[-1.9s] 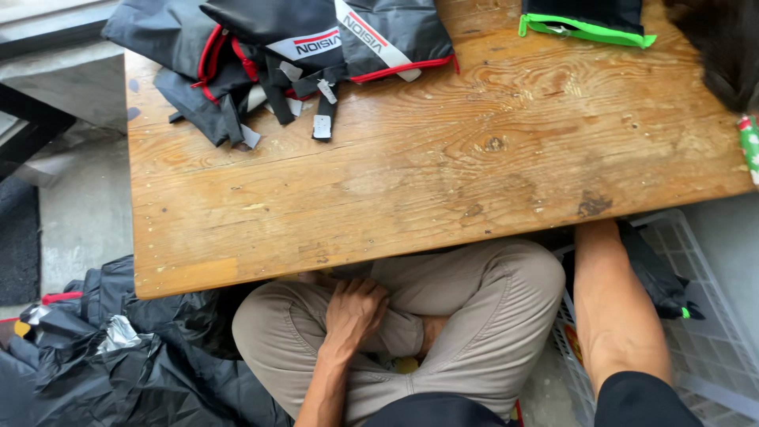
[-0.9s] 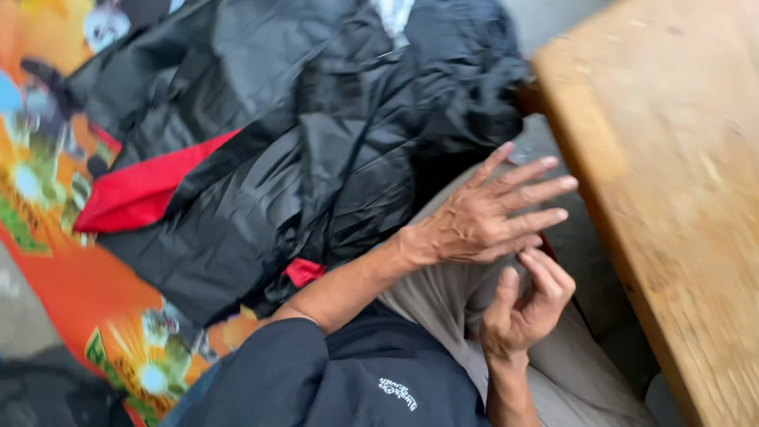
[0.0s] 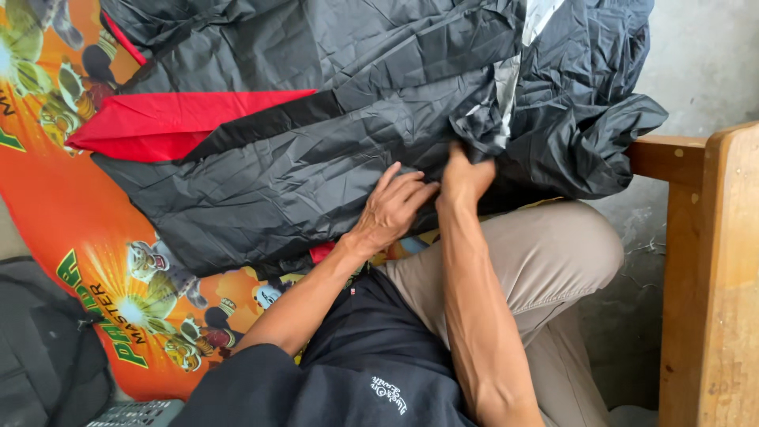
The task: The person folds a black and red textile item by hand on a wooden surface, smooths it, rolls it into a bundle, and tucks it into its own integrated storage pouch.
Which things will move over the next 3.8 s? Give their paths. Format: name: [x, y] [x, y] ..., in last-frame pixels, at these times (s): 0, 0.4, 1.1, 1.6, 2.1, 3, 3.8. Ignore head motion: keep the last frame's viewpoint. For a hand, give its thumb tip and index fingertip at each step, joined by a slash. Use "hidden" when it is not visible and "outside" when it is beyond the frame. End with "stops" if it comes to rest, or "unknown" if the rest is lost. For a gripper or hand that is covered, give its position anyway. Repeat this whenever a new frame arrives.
black and red fabric cover: [314, 130] [335, 132] [337, 137] [343, 133] [332, 139] [326, 155] [330, 176]
left hand: [418, 210]/[433, 192] [376, 236]/[387, 177] [415, 147]/[390, 74] [443, 285]/[448, 290] [372, 244]/[366, 227] [297, 206]/[285, 215] [322, 171]/[297, 163]
right hand: [455, 143]/[474, 142] [499, 161]/[511, 174] [482, 150]/[491, 166] [484, 135]/[472, 133] [488, 178]/[524, 167] [445, 97]/[447, 55] [438, 163]/[429, 140]

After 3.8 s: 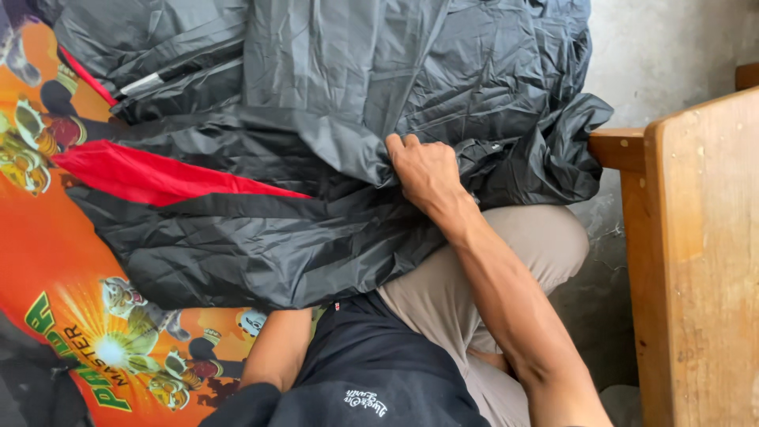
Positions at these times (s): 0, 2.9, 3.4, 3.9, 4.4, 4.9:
black and red fabric cover: [302, 202] outside outside outside outside outside
left hand: [297, 190]/[270, 183] outside outside outside outside outside
right hand: [410, 178]/[400, 156] outside outside outside outside outside

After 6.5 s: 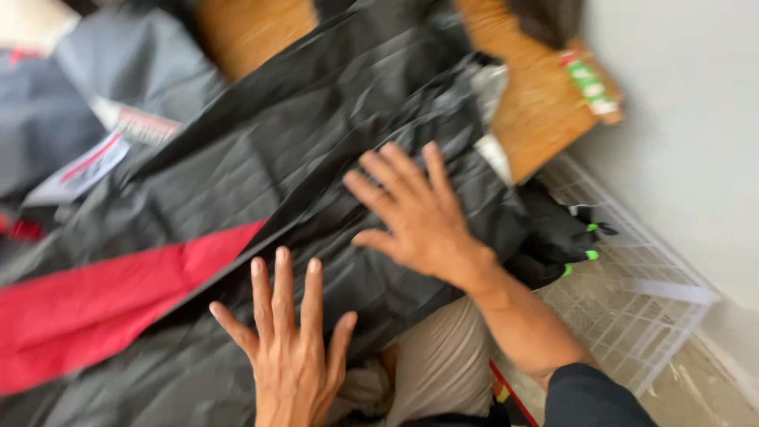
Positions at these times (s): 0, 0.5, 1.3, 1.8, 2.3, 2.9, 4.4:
black and red fabric cover: [267, 237] [310, 184] [248, 264] [248, 251] [246, 258] [229, 275] [269, 252]
brown feather duster with green handle: [553, 24] [553, 24] [433, 121] [438, 141] [267, 239] [402, 140] [60, 399]
left hand: [354, 317]/[316, 267] [416, 262]/[374, 203] [322, 272]/[270, 224] [295, 248]/[262, 214] [289, 262]/[276, 259] [293, 249]/[254, 220] outside
right hand: [355, 244]/[352, 182] [472, 139]/[475, 105] [461, 257]/[464, 217] [514, 228]/[493, 190] [399, 292]/[371, 273] [461, 258]/[470, 209] [325, 231]/[323, 195]

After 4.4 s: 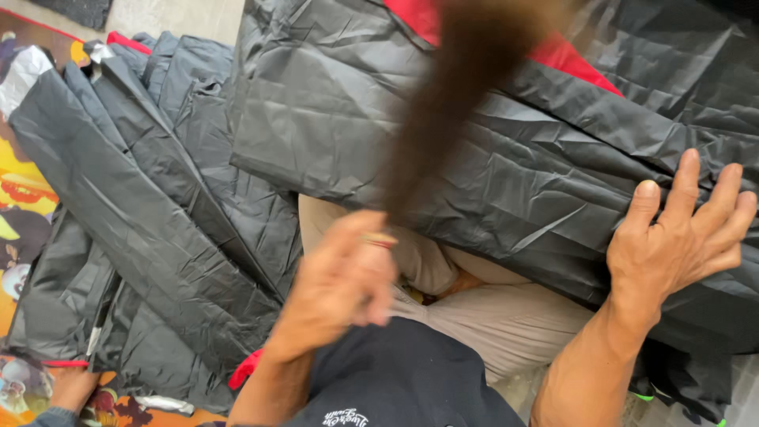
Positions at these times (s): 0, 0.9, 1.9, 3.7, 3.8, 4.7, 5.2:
black and red fabric cover: [522, 136] [500, 148] [541, 127] [579, 136] [585, 141] [521, 173] [530, 129]
brown feather duster with green handle: [463, 77] [559, 114] outside hidden hidden hidden hidden
left hand: [379, 262]/[390, 233] [437, 273]/[445, 235] [471, 116]/[474, 65] [480, 125]/[491, 80] [484, 172]/[500, 112] [304, 217]/[360, 167] [381, 43]/outside
right hand: [651, 187]/[692, 161] [670, 205]/[718, 180] [758, 343]/outside unknown

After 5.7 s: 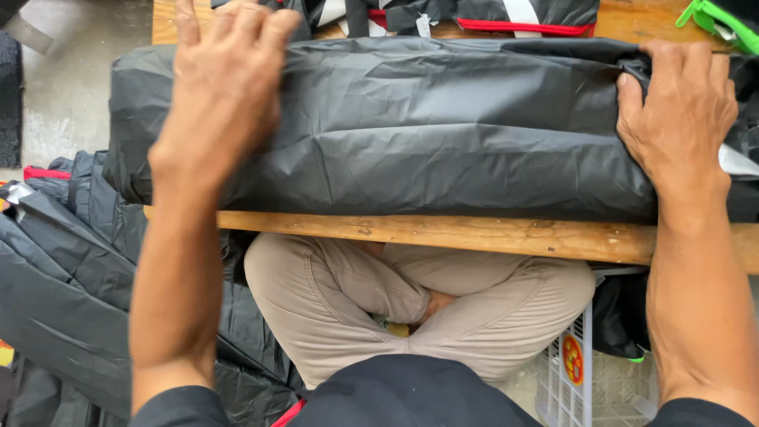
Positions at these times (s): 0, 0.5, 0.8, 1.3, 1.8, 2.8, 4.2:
black and red fabric cover: [427, 130] [456, 130] [462, 135] [484, 160] [587, 132] [488, 141] [479, 144]
brown feather duster with green handle: hidden hidden hidden outside outside [692, 147] outside
left hand: [283, 71]/[301, 36] [460, 149]/[460, 94] [461, 151]/[463, 95] [562, 188]/[570, 133] [649, 199]/[665, 141] [584, 162]/[582, 106] [582, 163]/[581, 106]
right hand: [628, 85]/[652, 56] [530, 164]/[558, 109] [534, 159]/[564, 105] [557, 148]/[574, 109] outside [697, 268]/[688, 225] [736, 283]/[741, 249]

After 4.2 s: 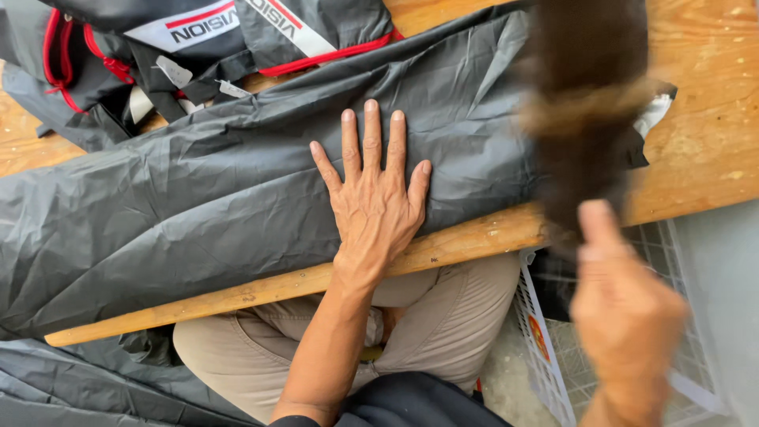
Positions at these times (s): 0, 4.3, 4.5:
black and red fabric cover: [326, 184] [292, 174] [283, 181]
left hand: [427, 173]/[401, 121] [179, 190]/[163, 158] [176, 189]/[152, 150]

